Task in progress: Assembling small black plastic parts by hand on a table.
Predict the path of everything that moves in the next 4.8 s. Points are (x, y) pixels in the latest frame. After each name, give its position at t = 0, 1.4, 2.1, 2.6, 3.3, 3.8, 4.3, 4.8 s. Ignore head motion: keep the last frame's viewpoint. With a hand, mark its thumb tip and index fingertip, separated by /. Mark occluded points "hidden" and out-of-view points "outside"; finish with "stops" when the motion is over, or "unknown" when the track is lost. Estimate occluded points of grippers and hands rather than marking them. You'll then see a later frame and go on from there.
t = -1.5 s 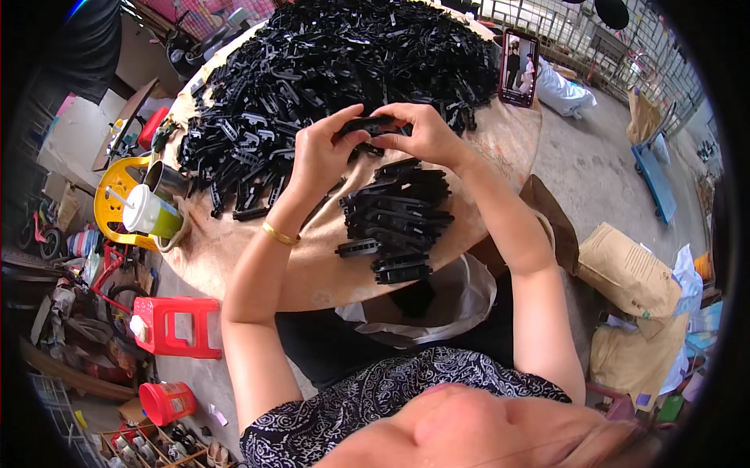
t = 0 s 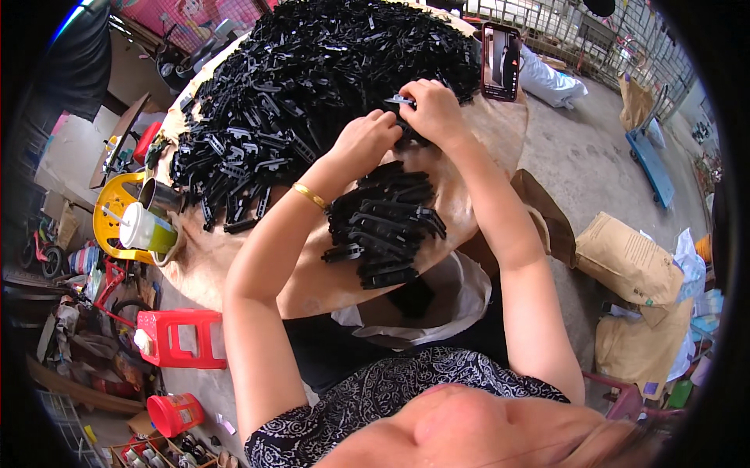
black plastic clip: hidden (346, 136) (349, 133) (355, 141) (375, 205) hidden hidden hidden
left hand: (389, 144)/(394, 135) (328, 134)/(338, 131) (339, 147)/(334, 132) (344, 153)/(345, 133) (372, 221)/(384, 195) (316, 150)/(327, 138) (337, 143)/(336, 122) (338, 152)/(331, 125)
right hand: (404, 101)/(403, 96) (370, 130)/(364, 125) (360, 141)/(355, 112) (362, 153)/(360, 133) (369, 158)/(370, 137) (365, 131)/(359, 124) (355, 131)/(351, 126) (350, 147)/(344, 120)

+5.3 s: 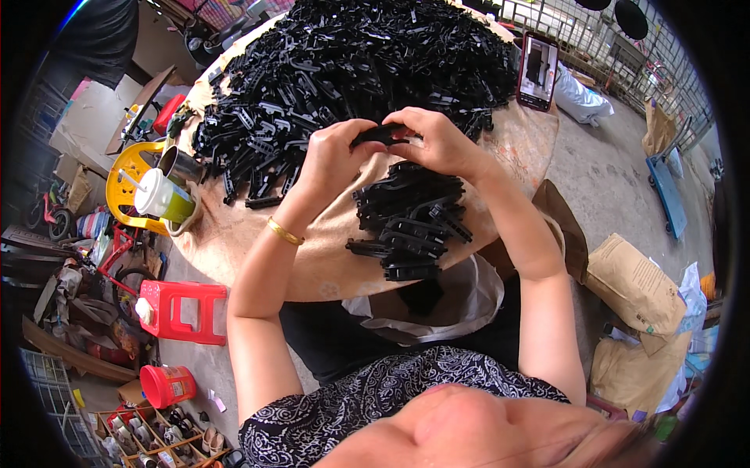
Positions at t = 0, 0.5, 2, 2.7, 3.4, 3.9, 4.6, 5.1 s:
black plastic clip: hidden hidden hidden hidden (355, 171) (378, 142) (372, 141) (372, 143)
left hand: (375, 144)/(373, 124) (374, 147)/(374, 130) (372, 139)/(370, 121) (375, 152)/(377, 132) (349, 175)/(344, 166) (368, 147)/(375, 136) (363, 151)/(364, 122) (373, 154)/(372, 134)
right hand: (390, 152)/(387, 125) (391, 147)/(391, 131) (386, 131)/(387, 108) (391, 133)/(382, 123) (408, 124)/(413, 118) (389, 124)/(381, 99) (381, 156)/(378, 134) (386, 151)/(382, 132)

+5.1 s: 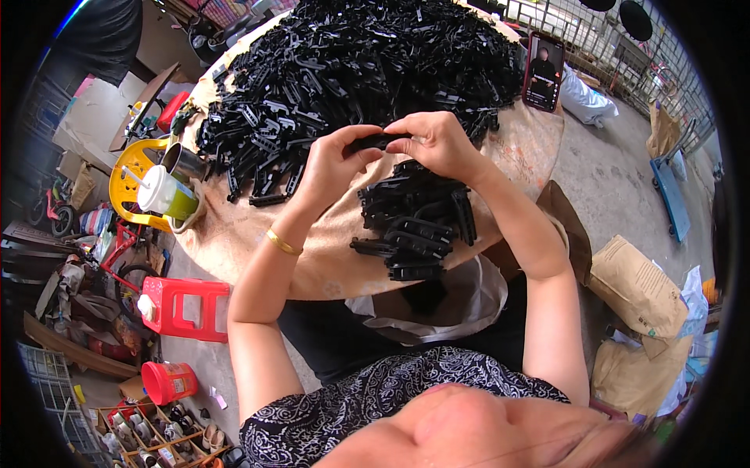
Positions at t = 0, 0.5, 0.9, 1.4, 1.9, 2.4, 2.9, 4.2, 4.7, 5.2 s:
black plastic clip: (377, 142) (414, 194) hidden hidden hidden hidden hidden hidden hidden hidden
black plastic clip: hidden (317, 197) (324, 197) (370, 135) (367, 139) (378, 141) (381, 140) hidden hidden hidden
left hand: (378, 153)/(377, 133) (411, 209)/(420, 185) (319, 211)/(315, 192) (363, 149)/(360, 131) (378, 149)/(377, 126) (374, 153)/(375, 130) (379, 150)/(378, 129) (376, 147)/(376, 133) (377, 151)/(379, 136) (372, 169)/(361, 157)
right hand: (391, 150)/(387, 131) (421, 112)/(429, 111) (420, 128)/(424, 127) (396, 130)/(387, 121) (387, 135)/(385, 134) (391, 155)/(385, 129) (392, 147)/(391, 127) (393, 146)/(384, 129) (393, 146)/(383, 131) (422, 140)/(430, 135)

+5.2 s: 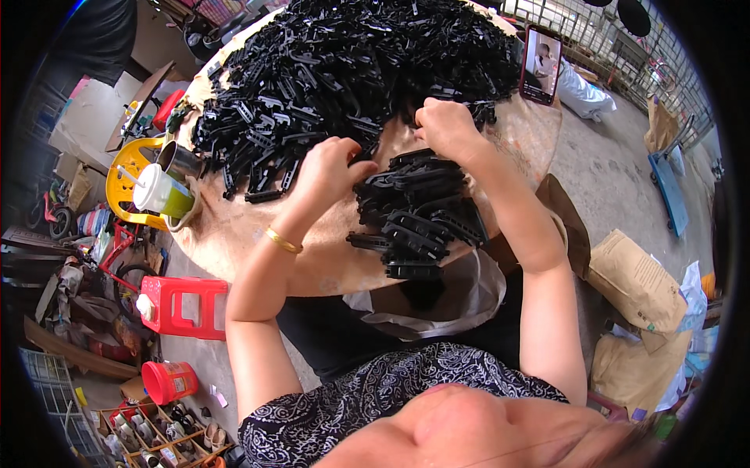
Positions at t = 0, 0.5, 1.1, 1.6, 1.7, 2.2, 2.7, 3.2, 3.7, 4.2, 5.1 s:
black plastic clip: (361, 157) (370, 139) (372, 129) (376, 131) (375, 130) (414, 192) (414, 192) (414, 192) (414, 192) (414, 192) hidden
black plastic clip: hidden hidden hidden hidden hidden hidden (371, 125) (365, 130) (371, 127) (375, 137) (413, 206)
left hand: (367, 163)/(356, 152) (360, 128)/(371, 134) (369, 143)/(365, 124) (372, 142)/(367, 123) (374, 145)/(371, 124) (386, 170)/(390, 167) (370, 133)/(366, 117) (363, 142)/(363, 123) (372, 141)/(367, 115) (375, 149)/(373, 126) (308, 108)/(308, 100)
right hand: (417, 133)/(426, 128) (389, 130)/(380, 122) (384, 141)/(382, 115) (388, 139)/(390, 121) (389, 140)/(390, 119) (426, 120)/(432, 108) (421, 116)/(420, 114) (388, 119)/(382, 117) (381, 128)/(385, 102) (390, 144)/(391, 126) (402, 128)/(399, 119)

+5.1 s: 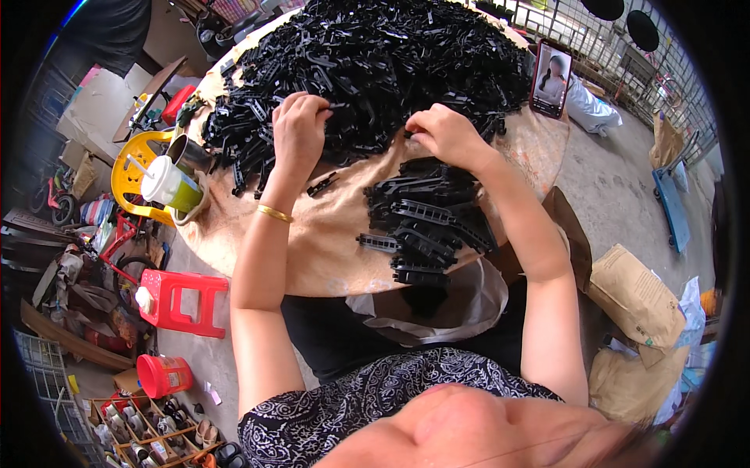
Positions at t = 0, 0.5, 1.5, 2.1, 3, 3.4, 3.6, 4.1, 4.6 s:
bunch of assembled black plastic clips: (427, 221) (427, 221) (427, 221) (427, 221) (431, 237) (440, 296) (442, 309) hidden hidden
black plastic clip: (333, 108) (384, 132) (391, 139) (395, 141) hidden hidden hidden hidden hidden
black plastic clip: hidden hidden hidden hidden (425, 167) (425, 167) (425, 167) (444, 175) hidden
black plastic clip: hidden hidden hidden hidden hidden (445, 233) (445, 233) (445, 233) (463, 240)
left hand: (324, 109)/(325, 102) (376, 122)/(383, 129) (384, 153)/(382, 134) (387, 150)/(389, 135) (433, 252)/(418, 197) (430, 325)/(432, 286) (428, 335)/(434, 312) (456, 250)/(456, 204) (464, 249)/(480, 227)
right hand: (415, 135)/(412, 126) (398, 134)/(400, 132) (399, 157)/(396, 128) (405, 147)/(408, 137) (432, 263)/(442, 197) (442, 323)/(453, 276) (448, 327)/(455, 289) (488, 140)/(504, 111) (422, 121)/(441, 90)

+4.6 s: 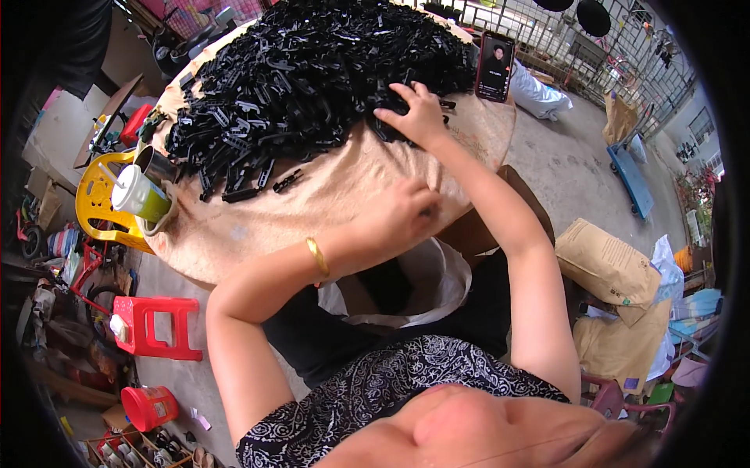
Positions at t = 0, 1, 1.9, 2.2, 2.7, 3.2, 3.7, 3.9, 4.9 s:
black plastic clip: hidden hidden (325, 95) (329, 120) (339, 124) (339, 123) (400, 229) stops
left hand: (428, 226)/(441, 203) (360, 164)/(366, 151) (327, 106)/(326, 99) (327, 129)/(329, 113) (329, 138)/(326, 122) (333, 135)/(330, 121) (378, 197)/(369, 179) (346, 166)/(332, 155) (324, 124)/(329, 122)
right hand: (378, 115)/(394, 86) (355, 98)/(355, 99) (358, 91)/(348, 83) (344, 122)/(335, 111) (348, 141)/(344, 119) (349, 134)/(348, 119) (364, 135)/(362, 124) (361, 143)/(358, 130) (348, 127)/(342, 117)

